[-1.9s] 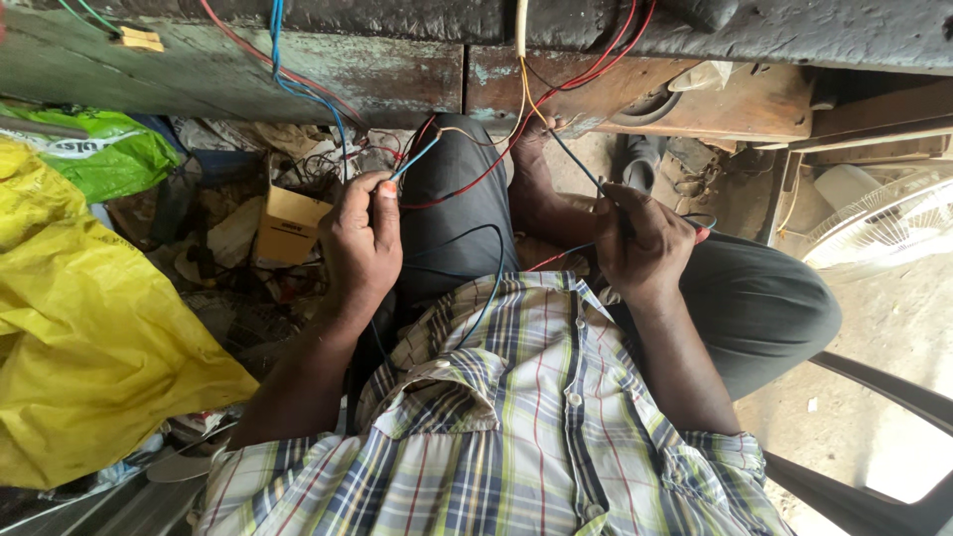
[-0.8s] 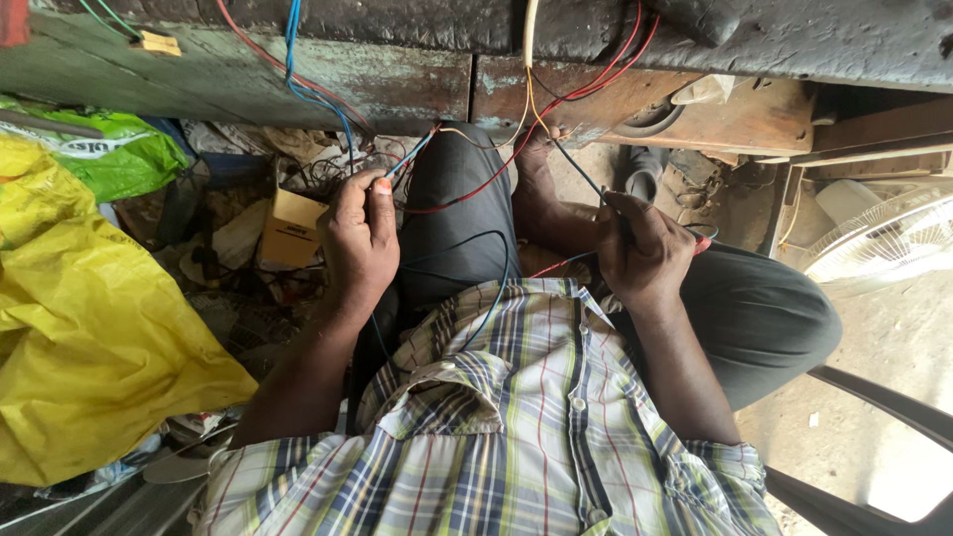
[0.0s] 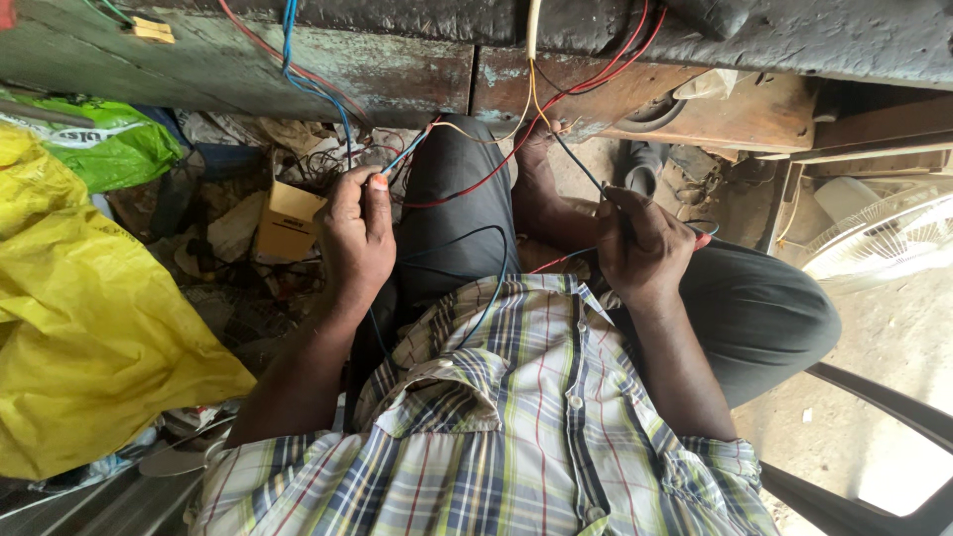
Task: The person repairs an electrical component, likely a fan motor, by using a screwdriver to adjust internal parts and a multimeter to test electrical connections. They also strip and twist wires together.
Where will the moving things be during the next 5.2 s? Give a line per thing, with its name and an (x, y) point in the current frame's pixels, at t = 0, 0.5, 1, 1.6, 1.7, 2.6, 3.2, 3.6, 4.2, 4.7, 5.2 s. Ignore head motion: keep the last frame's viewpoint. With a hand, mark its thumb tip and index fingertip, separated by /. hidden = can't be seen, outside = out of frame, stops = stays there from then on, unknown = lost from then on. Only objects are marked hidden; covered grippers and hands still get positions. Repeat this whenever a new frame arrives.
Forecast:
blue test lead wire: (396, 161) (399, 161) (389, 164) (397, 168) (398, 169) (397, 176) (395, 178) (367, 172) (456, 176) (219, 271) (254, 287)
blue test lead wire with red tape: (590, 177) (589, 177) (591, 177) (590, 180) (591, 180) (643, 137) (642, 148) (646, 149) (512, 173) (278, 261) (180, 195)
left hand: (380, 178)/(380, 171) (382, 180)/(381, 170) (372, 183)/(370, 174) (380, 188)/(381, 178) (377, 188)/(378, 178) (379, 199)/(379, 189) (378, 197)/(379, 186) (350, 192)/(355, 182) (470, 214)/(474, 206) outside/(20, 255) outside/(35, 285)
right hand: (608, 205)/(612, 193) (607, 205)/(611, 192) (607, 207)/(610, 192) (603, 205)/(606, 190) (606, 208)/(607, 190) (661, 171)/(668, 160) (659, 173)/(665, 166) (664, 179)/(672, 168) (495, 235)/(501, 209) (531, 257)/(540, 206) (478, 216)/(490, 166)

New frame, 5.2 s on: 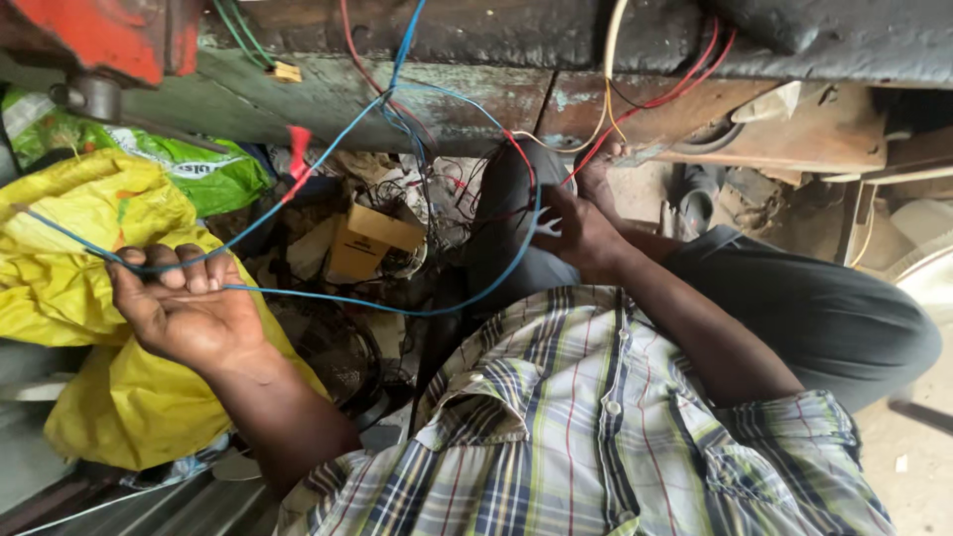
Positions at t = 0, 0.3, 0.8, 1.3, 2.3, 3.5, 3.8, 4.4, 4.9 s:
blue test lead wire: (320, 296) (289, 331) (430, 262) (353, 260) (149, 254) (214, 179) stops
blue test lead wire with red tape: (276, 207) (286, 265) (448, 242) (387, 272) (142, 236) (197, 158) stops
fan motor with shaft: outside outside outside outside outside outside outside (768, 53) (768, 52)
black-handled hammer: (767, 21) (767, 21) (767, 21) (767, 21) (767, 21) (833, 264) (899, 220) outside (939, 65)
left hand: (109, 281)/(148, 279) (57, 340)/(103, 335) (157, 308)/(117, 313) (343, 272)/(349, 250) (5, 242)/outside (810, 58)/outside (767, 68)/outside (701, 106)/outside (708, 88)/outside
right hand: (526, 240)/(538, 195) (507, 215)/(522, 173) (467, 275)/(466, 262) (388, 301)/(373, 265) (561, 259)/(557, 235) (786, 306)/(849, 298) (853, 276)/(917, 266) (916, 84)/outside (795, 97)/(887, 72)

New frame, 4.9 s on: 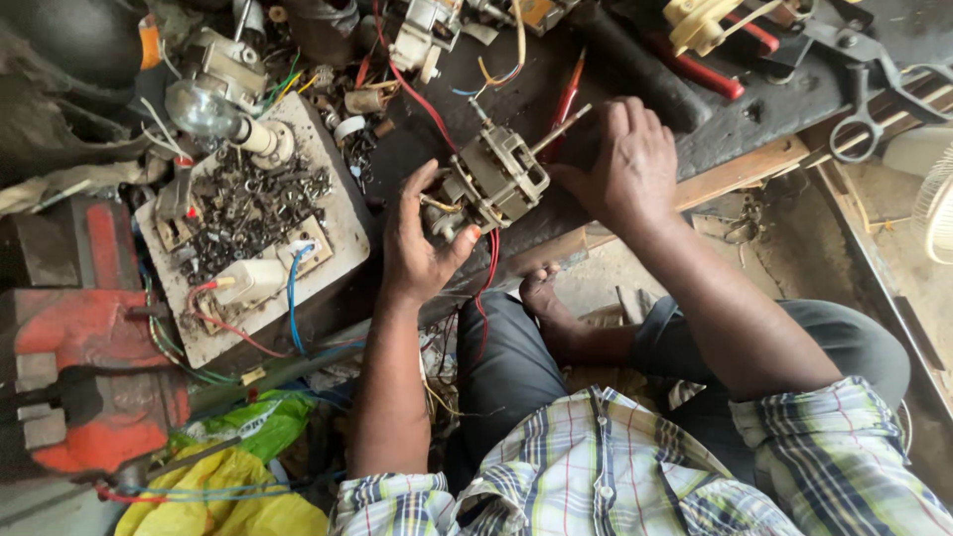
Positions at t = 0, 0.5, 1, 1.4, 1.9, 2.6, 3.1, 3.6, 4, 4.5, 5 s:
fan motor with shaft: (493, 180) (493, 189) (498, 195) (500, 191) (497, 195) (497, 194) (499, 194) (493, 199) (481, 200) (472, 191) (490, 193)
left hand: (475, 227)/(429, 163) (458, 230)/(436, 175) (445, 213)/(429, 173) (441, 210)/(429, 173) (440, 211)/(427, 175) (436, 213)/(424, 174) (436, 216)/(424, 178) (448, 240)/(419, 202) (472, 264)/(428, 229) (490, 233)/(469, 232) (460, 236)/(465, 201)
right hand: (562, 164)/(599, 112) (597, 160)/(601, 139) (603, 196)/(611, 215) (595, 210)/(603, 198) (597, 203)/(607, 205) (599, 206)/(610, 200) (595, 197)/(603, 192) (600, 167)/(596, 156) (596, 162)/(598, 120) (574, 180)/(572, 162) (570, 195)/(574, 171)

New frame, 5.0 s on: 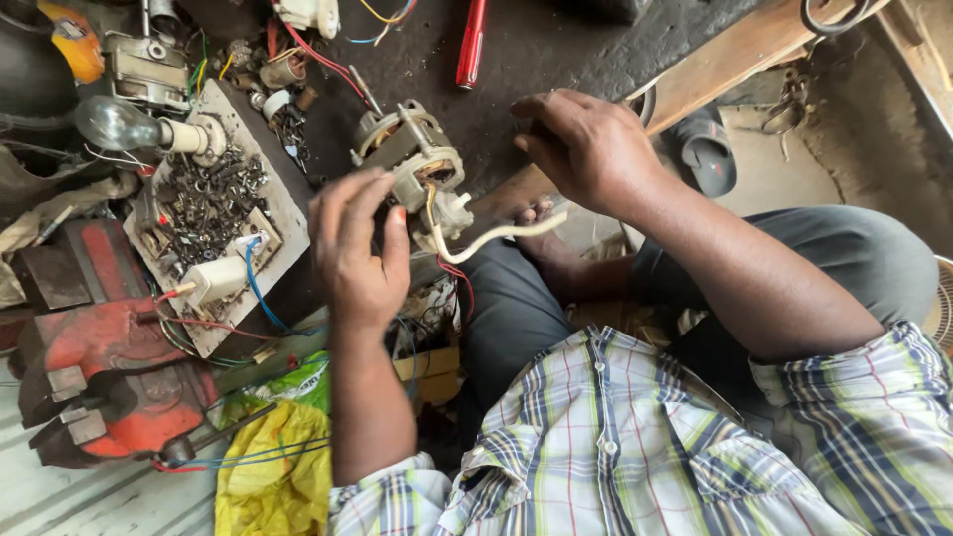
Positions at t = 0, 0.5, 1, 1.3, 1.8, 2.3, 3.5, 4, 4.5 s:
fan motor with shaft: (412, 158) (412, 158) (430, 177) (386, 177) (382, 151) (404, 173) (456, 147) stops
left hand: (400, 213)/(391, 175) (380, 220)/(413, 121) (407, 174)/(434, 136) (389, 195)/(346, 150) (452, 158)/(317, 145) (443, 196)/(348, 183) (462, 179)/(437, 167) (465, 182)/(447, 172) (479, 185)/(442, 170)
right hand: (523, 141)/(523, 111) (517, 150)/(519, 119) (515, 158)/(514, 127) (523, 164)/(518, 132) (522, 173)/(515, 137) (524, 172)/(519, 139) (545, 152)/(533, 129) (534, 263)/(513, 154) (507, 252)/(512, 150)

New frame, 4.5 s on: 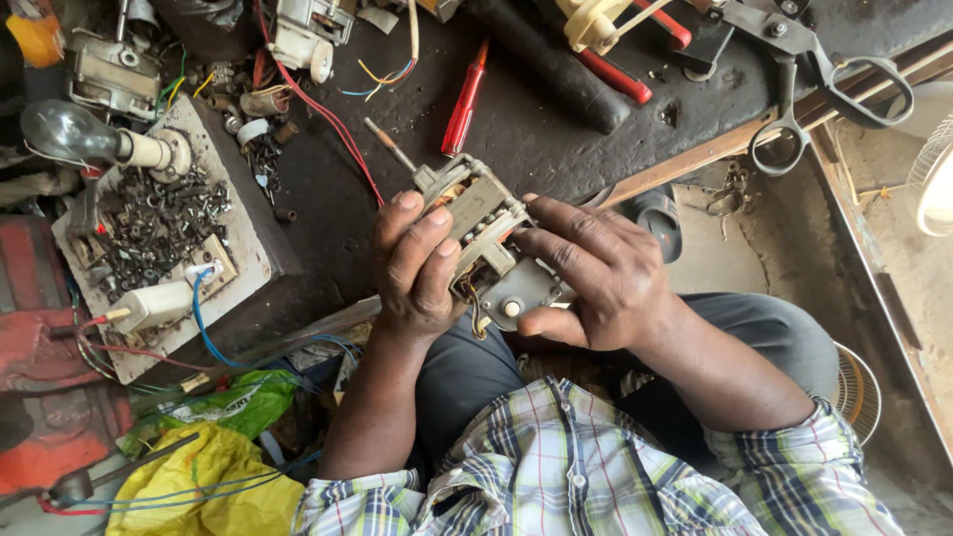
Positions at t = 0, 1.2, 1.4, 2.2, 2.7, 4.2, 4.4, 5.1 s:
fan motor with shaft: (479, 226) (450, 260) (445, 248) (458, 221) (425, 264) (446, 233) stops
red screwdriver: (468, 94) (468, 94) (468, 94) (468, 94) (468, 94) (571, 295) (550, 302) (539, 292)
left hand: (483, 252)/(453, 240) (464, 298)/(414, 293) (458, 284)/(425, 283) (394, 297)/(381, 282) (456, 274)/(392, 210) (480, 253)/(433, 191) (505, 269)/(434, 194) (503, 271)/(433, 197)
right hand: (509, 328)/(523, 231) (488, 362)/(506, 253) (495, 333)/(498, 247) (511, 281)/(500, 236) (497, 272)/(478, 219) (599, 346)/(600, 310) (576, 345)/(579, 312) (566, 336)/(571, 302)

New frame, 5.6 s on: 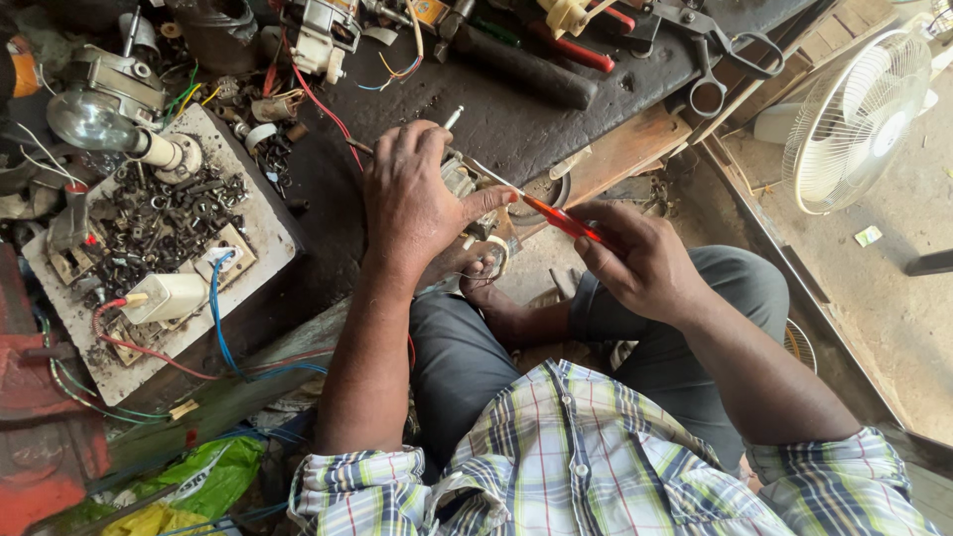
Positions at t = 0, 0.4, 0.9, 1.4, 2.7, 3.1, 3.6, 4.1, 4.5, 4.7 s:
red screwdriver: (549, 214) (551, 212) (550, 215) (551, 213) (538, 204) (551, 186) (556, 175) (557, 178) (562, 165) (557, 165)
left hand: (516, 200)/(444, 140) (516, 199)/(447, 141) (518, 202)/(447, 142) (516, 199)/(449, 143) (521, 188)/(452, 156) (511, 168)/(446, 149) (502, 157)/(449, 148) stops
right hand: (581, 244)/(577, 214) (584, 243)/(578, 216) (583, 245)/(580, 216) (584, 245)/(579, 216) (563, 235)/(575, 198) (597, 199)/(620, 183) (589, 192)/(614, 186) (588, 202)/(617, 174) (592, 173)/(624, 154) (621, 152)/(614, 164)

